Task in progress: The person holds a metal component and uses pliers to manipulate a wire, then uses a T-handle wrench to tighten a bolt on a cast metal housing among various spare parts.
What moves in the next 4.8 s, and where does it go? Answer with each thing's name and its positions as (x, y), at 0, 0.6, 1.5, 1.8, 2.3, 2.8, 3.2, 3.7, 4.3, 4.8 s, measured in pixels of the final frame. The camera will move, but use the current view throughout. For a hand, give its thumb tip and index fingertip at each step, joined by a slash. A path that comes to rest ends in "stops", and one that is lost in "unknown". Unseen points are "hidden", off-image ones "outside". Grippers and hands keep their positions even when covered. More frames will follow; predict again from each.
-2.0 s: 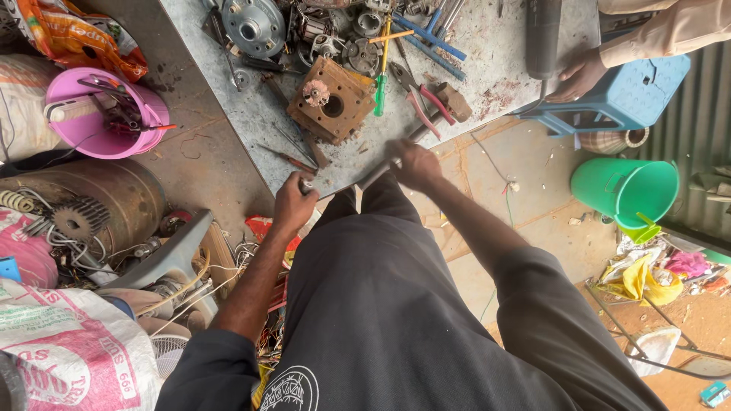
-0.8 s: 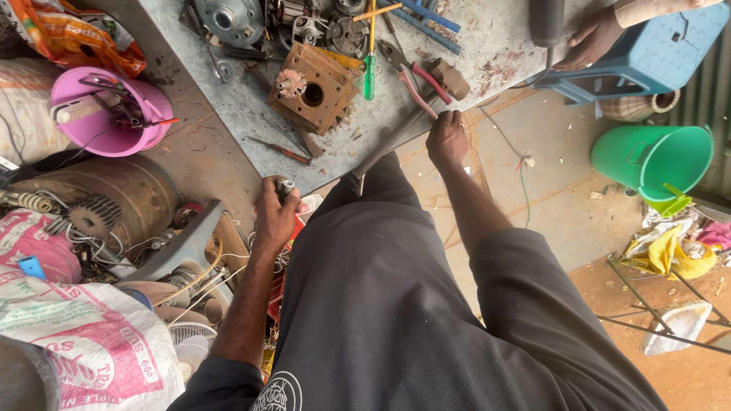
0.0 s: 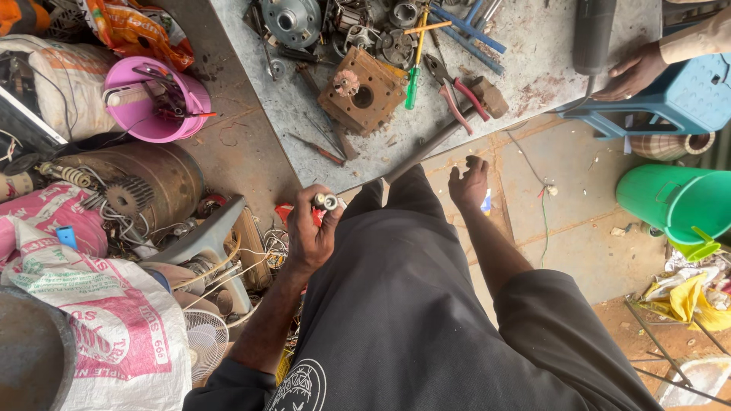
small metal valve component: (327, 202) (346, 180) (368, 187) (374, 187) (384, 186) (401, 155) (414, 166) (421, 175) (414, 174) (395, 167)
left hand: (338, 207)/(327, 193) (349, 184)/(349, 175) (378, 192)/(368, 181) (386, 190)/(376, 183) (397, 189)/(383, 182) (410, 161)/(402, 151) (425, 167)/(412, 156) (426, 174)/(419, 163) (419, 177)/(413, 164) (407, 176)/(388, 162)
right hand: (454, 168)/(468, 158) (475, 159)/(486, 151) (490, 66)/(500, 52) (488, 50)/(497, 38) (492, 38)/(508, 8) (494, 33)/(503, 5) (490, 25)/outside (492, 25)/outside (493, 24)/outside (495, 26)/outside

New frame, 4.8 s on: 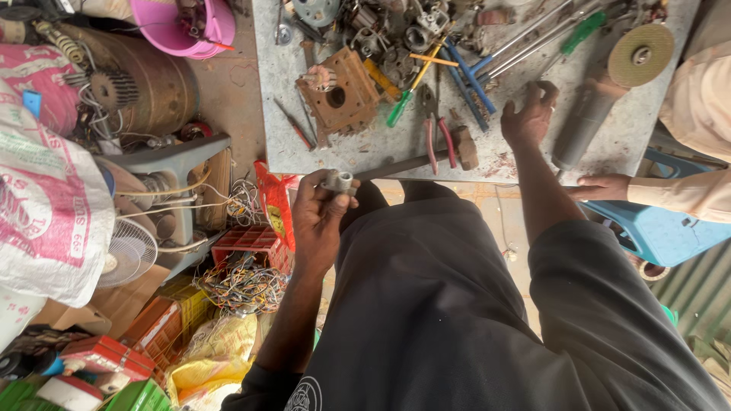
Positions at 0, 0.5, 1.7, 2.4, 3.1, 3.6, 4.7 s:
small metal valve component: (339, 182) (333, 193) (318, 195) (285, 154) (271, 152) (289, 155) (285, 191)
bright blue T-handle wrench: (506, 46) (506, 46) (549, 44) (409, 236) (374, 233) (404, 202) (531, 11)
left hand: (345, 194)/(336, 175) (337, 202)/(332, 188) (342, 181)/(325, 187) (316, 147)/(290, 145) (296, 133)/(276, 133) (312, 147)/(292, 144) (311, 186)/(290, 190)
right hand: (512, 105)/(529, 82) (507, 85)/(512, 71) (537, 80)/(554, 74) (471, 280)/(488, 268) (434, 278)/(451, 264) (438, 238)/(446, 231) (505, 99)/(498, 74)

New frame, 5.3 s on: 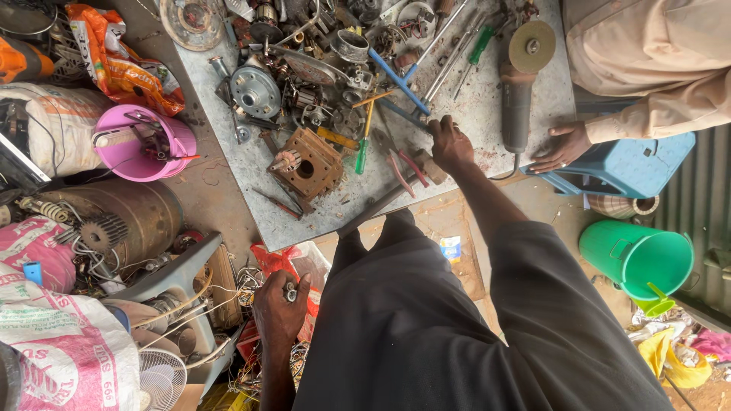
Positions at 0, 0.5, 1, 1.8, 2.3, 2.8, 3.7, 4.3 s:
small metal valve component: (290, 292) (290, 289) (291, 284) (279, 261) (254, 258) (254, 266) (268, 264) (298, 282)
dark green T-handle wrench: (445, 69) (444, 71) (427, 109) (451, 226) (398, 295) (396, 291) (402, 287) (420, 275)
left hand: (309, 275)/(292, 289) (309, 274)/(296, 282) (310, 271)/(294, 279) (299, 257)/(280, 255) (280, 239)/(256, 252) (275, 240)/(254, 259) (271, 241)/(262, 252) (304, 277)/(293, 271)
right hand: (435, 139)/(433, 124) (454, 88)/(446, 73) (474, 98)/(468, 92) (506, 289)/(501, 268) (469, 337)/(454, 324) (466, 331)/(448, 324) (457, 316)/(460, 314) (482, 281)/(495, 267)

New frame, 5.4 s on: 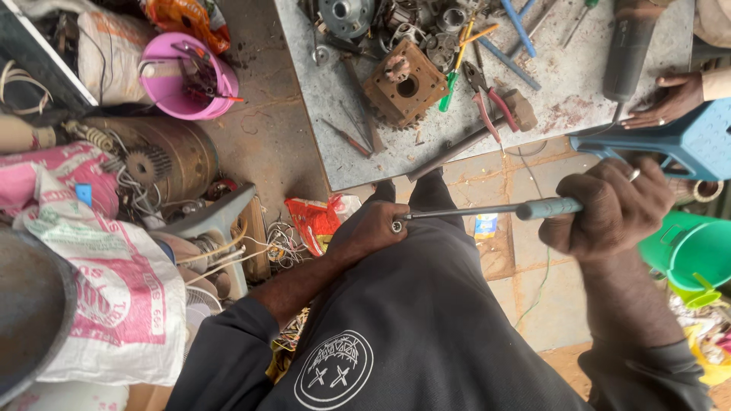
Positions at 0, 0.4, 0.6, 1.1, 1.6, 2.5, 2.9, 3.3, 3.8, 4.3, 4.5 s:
small metal valve component: (397, 224) (399, 214) (387, 204) (363, 192) (362, 209) (352, 157) (365, 152) (370, 161) (364, 162) (352, 157) (361, 173)
dark green T-handle wrench: (485, 210) (529, 202) (531, 205) (485, 184) (504, 196) (509, 167) (497, 161) (541, 168) (557, 186) (511, 142) (515, 159)
left hand: (403, 226)/(400, 223) (405, 229)/(393, 221) (409, 207)/(391, 200) (375, 181)/(362, 183) (380, 219)/(373, 214) (385, 171)/(368, 153) (386, 152)/(355, 149) (398, 172)/(369, 165) (385, 168)/(365, 169) (385, 155)/(346, 156) (394, 180)/(363, 179)
right hand: (561, 201)/(570, 192) (606, 175)/(611, 188) (689, 264)/(697, 192) (529, 172)/(578, 146) (685, 274)/(569, 218) (594, 201)/(602, 199) (600, 171)/(613, 131) (677, 189)/(655, 136) (721, 252)/(672, 175) (616, 150)/(602, 99) (663, 172)/(603, 124)

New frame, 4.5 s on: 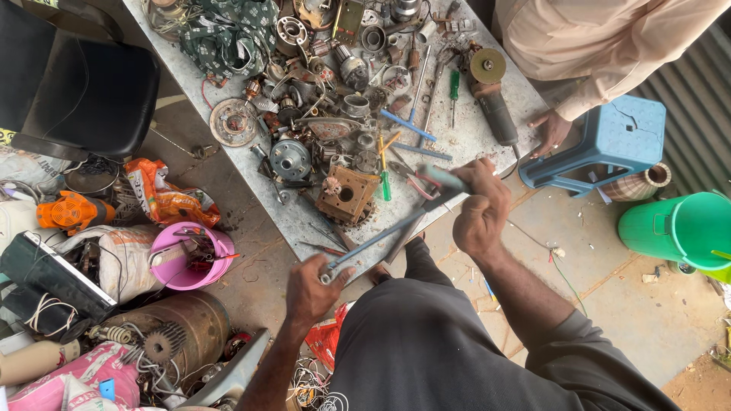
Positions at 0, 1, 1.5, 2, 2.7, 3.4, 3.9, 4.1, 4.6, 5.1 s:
small metal valve component: (326, 276) (331, 282) (277, 271) (330, 268) (340, 287) (364, 282) (352, 287) (372, 301) (353, 336) (364, 295)
dark green T-handle wrench: (400, 224) (396, 245) (368, 236) (411, 244) (416, 260) (447, 247) (456, 227) (466, 247) (468, 267) (437, 249)
left hand: (354, 272)/(330, 281) (356, 288)/(331, 298) (291, 254)/(274, 274) (353, 263)/(340, 267) (367, 298)/(348, 302) (387, 285)/(378, 289) (371, 272)/(354, 284) (399, 293)/(386, 307) (348, 325)/(362, 334) (380, 286)/(378, 286)
right hand: (479, 198)/(452, 180) (443, 217)/(436, 225) (425, 216)/(409, 199) (491, 255)/(468, 219) (526, 275)/(470, 234) (498, 222)/(493, 226) (529, 214)/(508, 160) (523, 215)/(507, 190) (507, 248)/(508, 234) (473, 223)/(466, 219)

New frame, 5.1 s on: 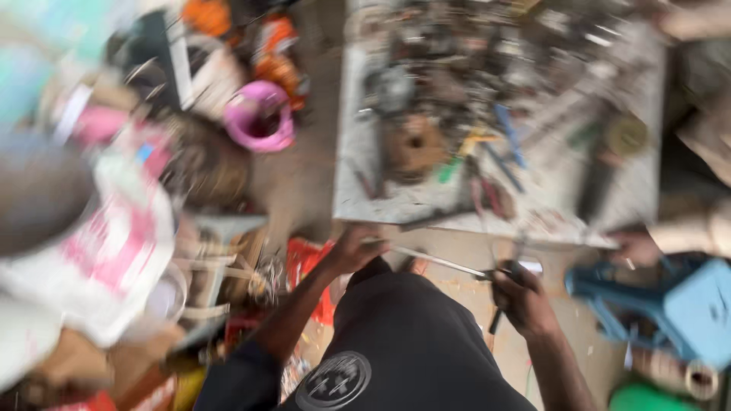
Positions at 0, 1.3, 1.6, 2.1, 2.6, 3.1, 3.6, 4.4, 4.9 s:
small metal valve component: (368, 243) (345, 256) (350, 255) (357, 251) (373, 256) (365, 260) (369, 262) (385, 265) (394, 272)
dark green T-handle wrench: (451, 265) (536, 204) (519, 217) (540, 216) (523, 196) (510, 189) (496, 193) stops
left hand: (385, 248)/(383, 248) (357, 259)/(352, 255) (361, 257)/(357, 253) (365, 257)/(362, 249) (384, 262)/(382, 246) (379, 267)/(372, 250) (384, 269)/(376, 246) (395, 274)/(387, 259) (401, 283)/(395, 265)
right hand: (498, 274)/(495, 267) (562, 243)/(567, 246) (545, 246)/(553, 243) (561, 245)/(567, 244) (517, 231)/(526, 212) (517, 228)/(520, 210) (495, 227)/(510, 219) (390, 267)/(390, 250) (571, 244)/(557, 253)

